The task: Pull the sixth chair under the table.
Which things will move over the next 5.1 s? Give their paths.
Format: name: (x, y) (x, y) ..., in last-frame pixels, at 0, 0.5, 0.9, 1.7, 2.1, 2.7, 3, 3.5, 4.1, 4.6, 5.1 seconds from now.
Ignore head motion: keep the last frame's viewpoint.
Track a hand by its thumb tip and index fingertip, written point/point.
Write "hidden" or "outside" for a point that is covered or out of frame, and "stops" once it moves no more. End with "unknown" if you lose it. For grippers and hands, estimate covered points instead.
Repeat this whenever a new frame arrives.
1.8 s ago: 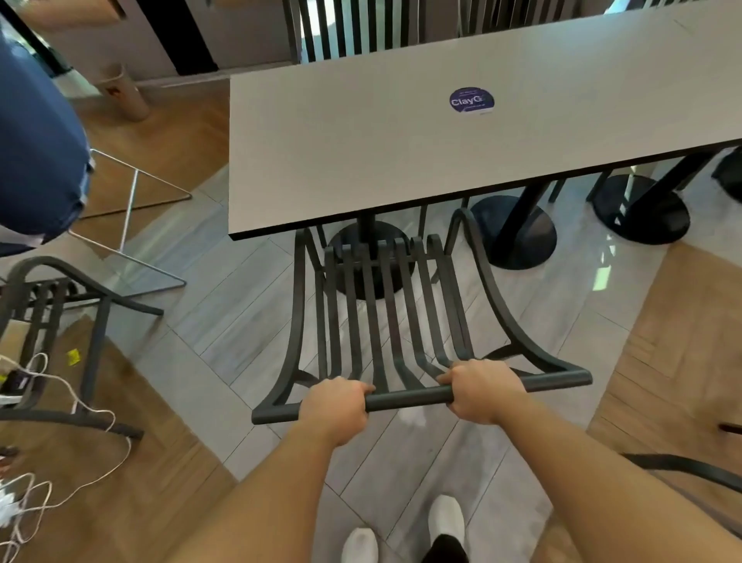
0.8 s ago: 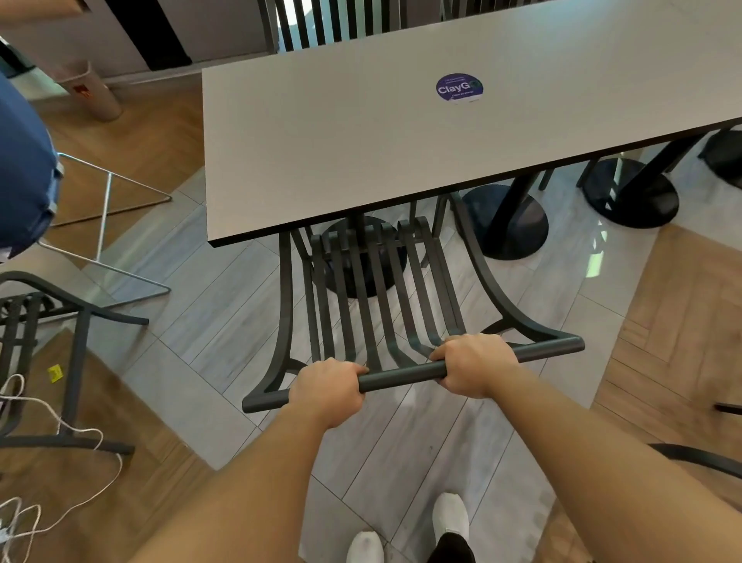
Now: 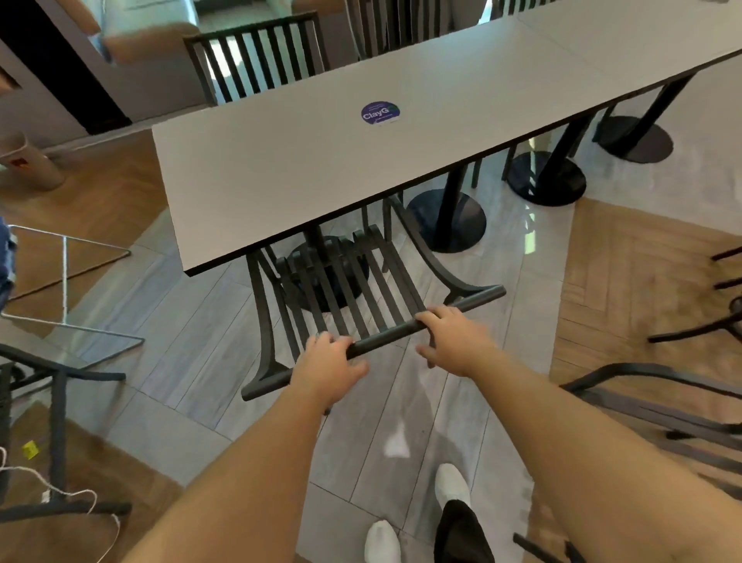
dark slatted metal armchair: (672, 435) (672, 435) (672, 435) (672, 435) (672, 435) (672, 435) (672, 435) outside outside outside outside
left hand: (368, 359)/(355, 339) (522, 462)/(490, 459) outside outside outside outside outside outside outside outside outside
right hand: (415, 344)/(416, 312) (599, 480)/(603, 435) outside outside outside outside outside outside outside outside outside

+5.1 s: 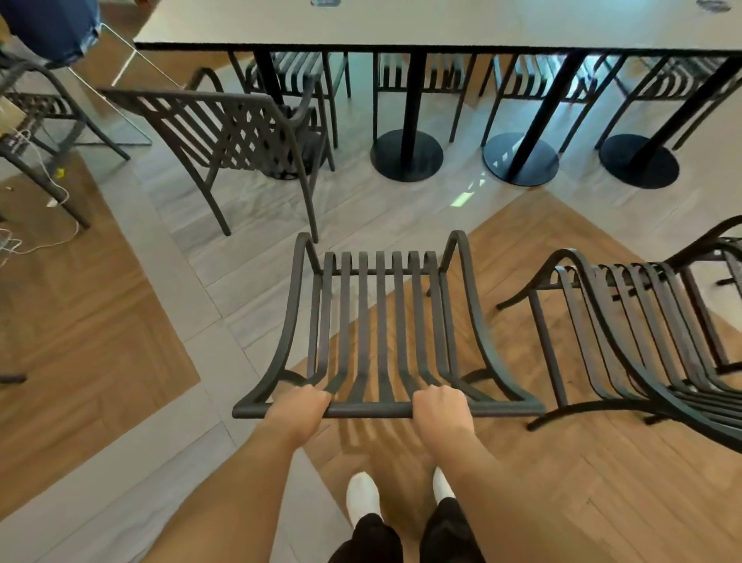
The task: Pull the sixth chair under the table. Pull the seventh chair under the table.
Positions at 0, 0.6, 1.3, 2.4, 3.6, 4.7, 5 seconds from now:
dark slatted metal armchair: (383, 337) (375, 315) (382, 232) (393, 128) (397, 106) (451, 130) (451, 130)
left hand: (311, 406)/(327, 403) (306, 365)/(315, 366) (319, 246)/(330, 248) (352, 117)/(355, 122) (378, 97)/(377, 97) (548, 174)/(532, 172) (598, 239)/(581, 242)
right hand: (426, 402)/(427, 407) (398, 370)/(398, 369) (404, 242)/(404, 249) (411, 117)/(412, 120) (415, 89)/(419, 89) (589, 221)/(590, 232) (643, 303)/(641, 315)

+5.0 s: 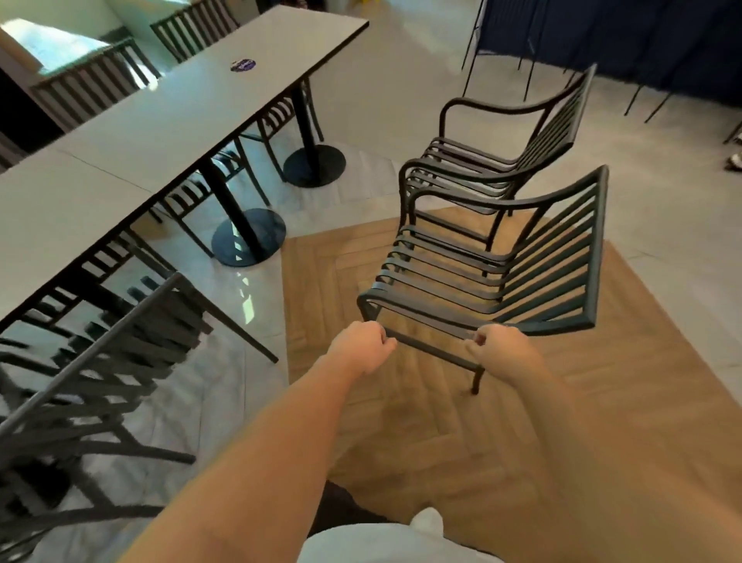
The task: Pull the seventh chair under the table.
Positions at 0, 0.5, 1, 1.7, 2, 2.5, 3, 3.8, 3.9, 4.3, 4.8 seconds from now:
dark slatted metal armchair: (487, 279) (487, 279) (487, 279) (487, 279) (487, 279) (486, 267) (480, 276) (422, 261) (411, 260) (366, 249) (312, 227)
left hand: (394, 337)/(387, 350) (483, 303)/(473, 310) (526, 244)/(517, 253) (574, 234)/(563, 247) (583, 242)/(574, 255) (608, 256)/(583, 272) (589, 280)/(575, 281) (492, 264)/(477, 261) (473, 259)/(461, 258) (404, 248)/(403, 249) (334, 218)/(333, 219)
right hand: (463, 342)/(472, 350) (558, 294)/(563, 300) (592, 221)/(595, 228) (592, 191)/(594, 195) (598, 198)/(604, 200) (618, 230)/(587, 219) (598, 220)/(586, 228) (510, 201)/(499, 212) (495, 199)/(484, 210) (435, 193)/(427, 202) (365, 171)/(357, 181)

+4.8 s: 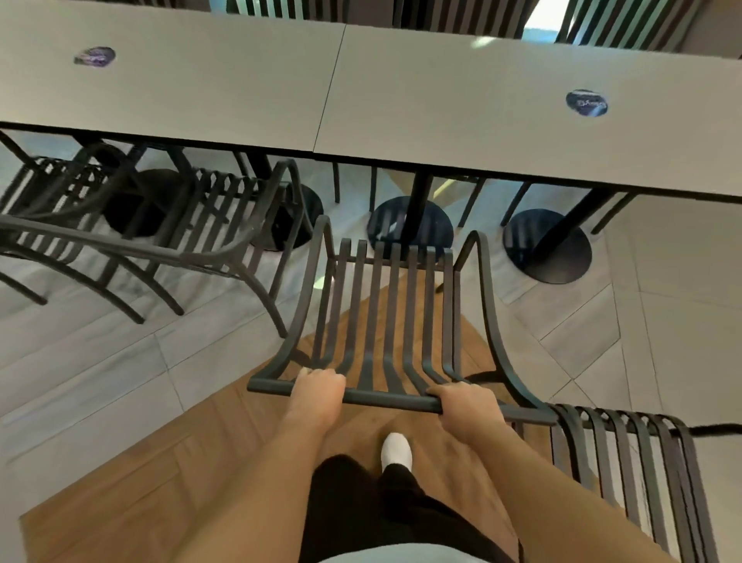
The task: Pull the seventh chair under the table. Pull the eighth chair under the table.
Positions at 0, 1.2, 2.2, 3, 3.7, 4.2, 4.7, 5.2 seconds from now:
dark slatted metal armchair: (388, 325) (398, 256) (387, 263) stops
dark slatted metal armchair: (643, 476) (643, 476) (643, 476) (643, 476) (643, 476) outside outside (658, 512)
left hand: (333, 393)/(338, 389) (353, 286)/(351, 278) (511, 421)/(492, 430) outside outside outside outside outside
right hand: (441, 403)/(425, 391) (420, 300)/(421, 291) (584, 466)/(604, 480) outside outside outside outside outside

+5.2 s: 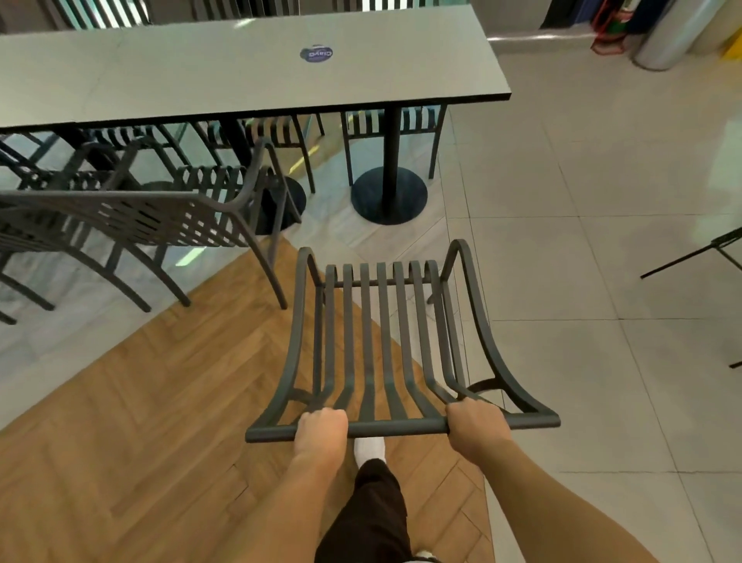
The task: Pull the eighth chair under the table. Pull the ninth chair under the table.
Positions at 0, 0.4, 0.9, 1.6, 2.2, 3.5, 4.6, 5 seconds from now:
dark slatted metal armchair: (385, 354) (380, 293) (383, 228) (386, 179) outside stops
left hand: (330, 428)/(335, 422) (322, 334)/(330, 337) (327, 243)/(334, 248) (341, 183)/(344, 187) (396, 152)/(385, 161) (542, 53)/(541, 63) outside outside
right hand: (453, 422)/(452, 423) (434, 336)/(433, 338) (420, 246)/(421, 247) (420, 182)/(422, 184) (413, 140)/(425, 158) (580, 48)/(585, 60) outside outside

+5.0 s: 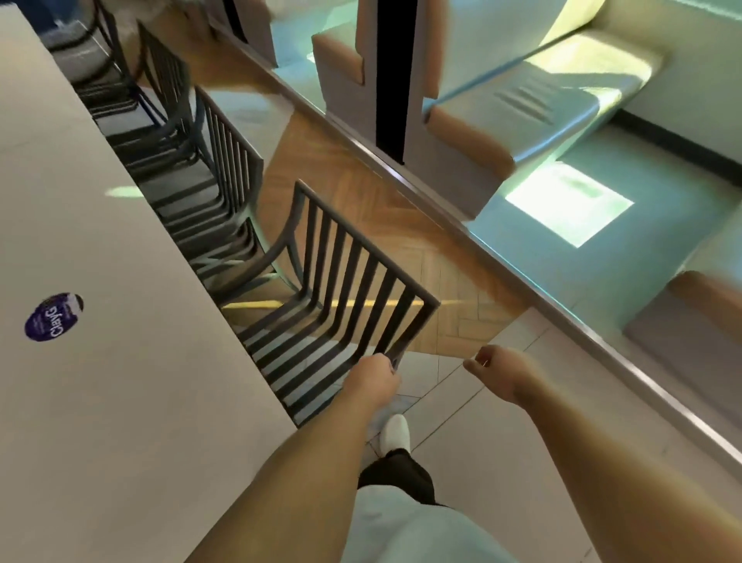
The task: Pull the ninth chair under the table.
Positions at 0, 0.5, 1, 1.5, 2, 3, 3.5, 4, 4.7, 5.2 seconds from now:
dark slatted metal armchair: (325, 313) (325, 313) (325, 313) (325, 313) (325, 313) (319, 285) (313, 288) (307, 288) (300, 278) (297, 245)
left hand: (396, 370)/(391, 377) (369, 270)/(365, 274) (371, 239)/(377, 260) (356, 238)/(367, 261) (347, 248)/(362, 269) (400, 285)/(389, 290) (387, 295)/(377, 300) (377, 300)/(367, 308) (375, 283)/(365, 297) (291, 200)/(297, 215)
right hand: (465, 360)/(477, 366) (418, 229)/(427, 234) (401, 183)/(411, 185) (347, 183)/(359, 180) (316, 202)/(320, 201) (340, 217)/(327, 226) (325, 222)/(315, 233) (317, 228)/(310, 238) (324, 225)/(313, 233) (272, 185)/(275, 181)

